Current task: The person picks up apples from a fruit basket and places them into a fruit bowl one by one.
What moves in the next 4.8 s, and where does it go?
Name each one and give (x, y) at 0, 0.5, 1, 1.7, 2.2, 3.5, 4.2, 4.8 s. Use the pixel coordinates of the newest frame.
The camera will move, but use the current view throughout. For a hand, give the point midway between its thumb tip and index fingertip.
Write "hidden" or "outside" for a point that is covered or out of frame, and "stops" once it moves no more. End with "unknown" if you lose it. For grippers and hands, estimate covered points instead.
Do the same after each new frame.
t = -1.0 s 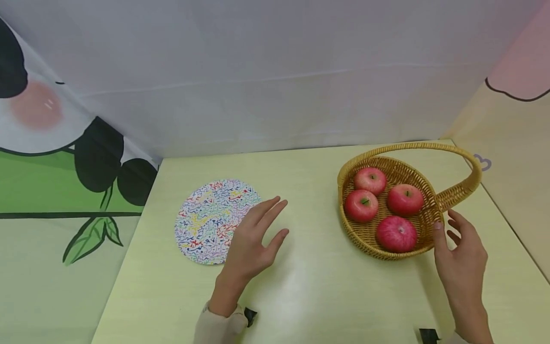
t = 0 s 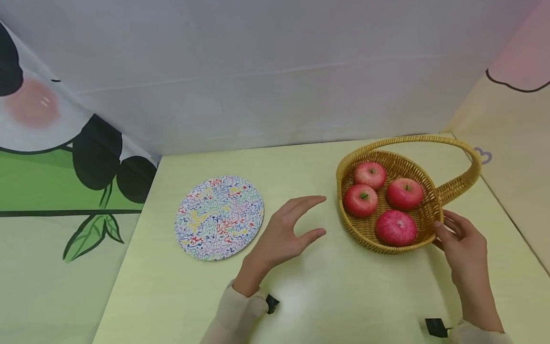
left hand: (317, 215) (337, 220) (361, 223) (377, 222) (388, 226) (395, 223) (396, 220) (392, 229)

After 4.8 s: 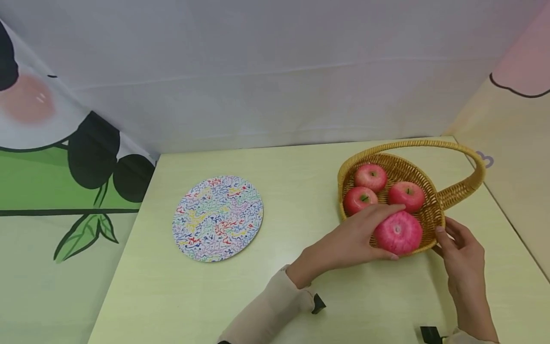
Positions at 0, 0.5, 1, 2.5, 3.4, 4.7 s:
deep pink-red apple: (399, 233) (377, 233) (346, 222) (240, 199) (220, 196) (213, 196)
left hand: (394, 233) (372, 232) (341, 221) (234, 196) (213, 191) (206, 193)

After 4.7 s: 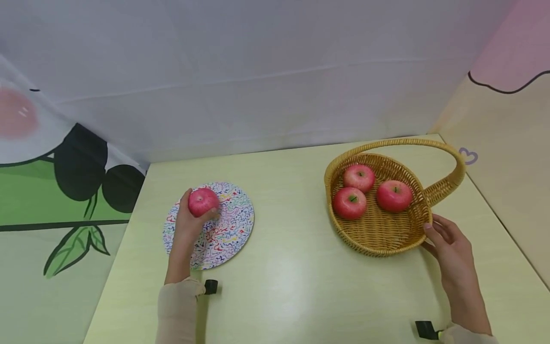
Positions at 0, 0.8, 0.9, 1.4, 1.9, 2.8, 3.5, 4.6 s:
left hand: (196, 200) (194, 200) (194, 200) (194, 200) (192, 201) (181, 196) (203, 199) (249, 201)

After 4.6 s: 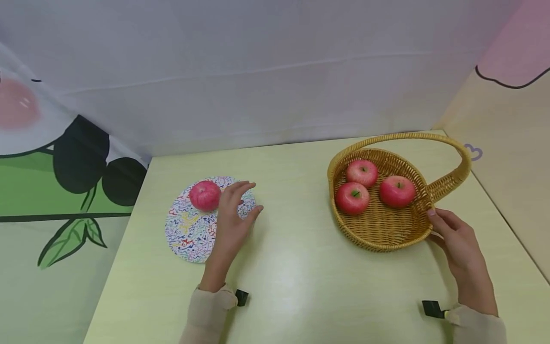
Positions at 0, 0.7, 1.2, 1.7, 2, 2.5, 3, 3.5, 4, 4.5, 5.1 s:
left hand: (252, 196) (286, 201) (310, 206) (339, 208) (351, 203) (373, 197) (387, 192) (394, 189) (394, 185) (396, 185) (397, 194)

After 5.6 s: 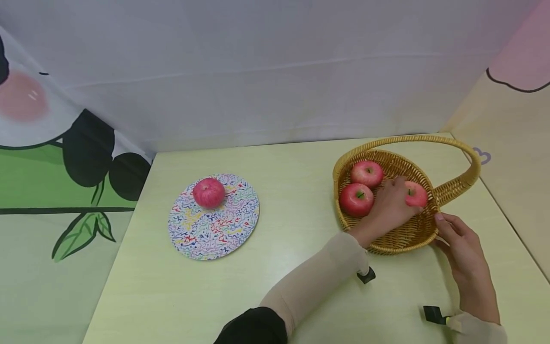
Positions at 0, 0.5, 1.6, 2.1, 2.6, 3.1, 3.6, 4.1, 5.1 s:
red apple with green stem: (412, 196) (413, 199) (397, 213) (377, 212) (344, 206) (313, 200) (286, 195) (263, 191) (241, 198)
left hand: (407, 197) (409, 196) (395, 213) (375, 215) (342, 207) (311, 198) (283, 192) (260, 187) (235, 193)

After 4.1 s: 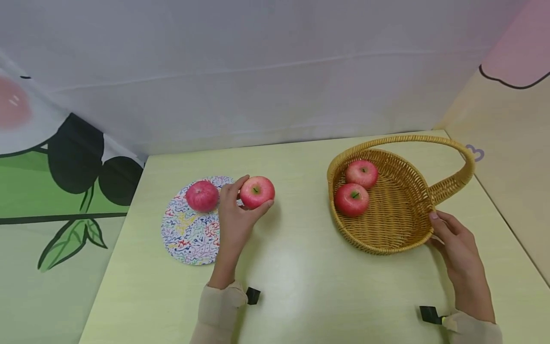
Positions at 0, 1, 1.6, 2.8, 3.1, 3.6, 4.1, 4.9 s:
red apple with green stem: (257, 193) (235, 200) stops
left hand: (254, 189) (230, 196) (226, 197) (224, 203) (224, 204) stops

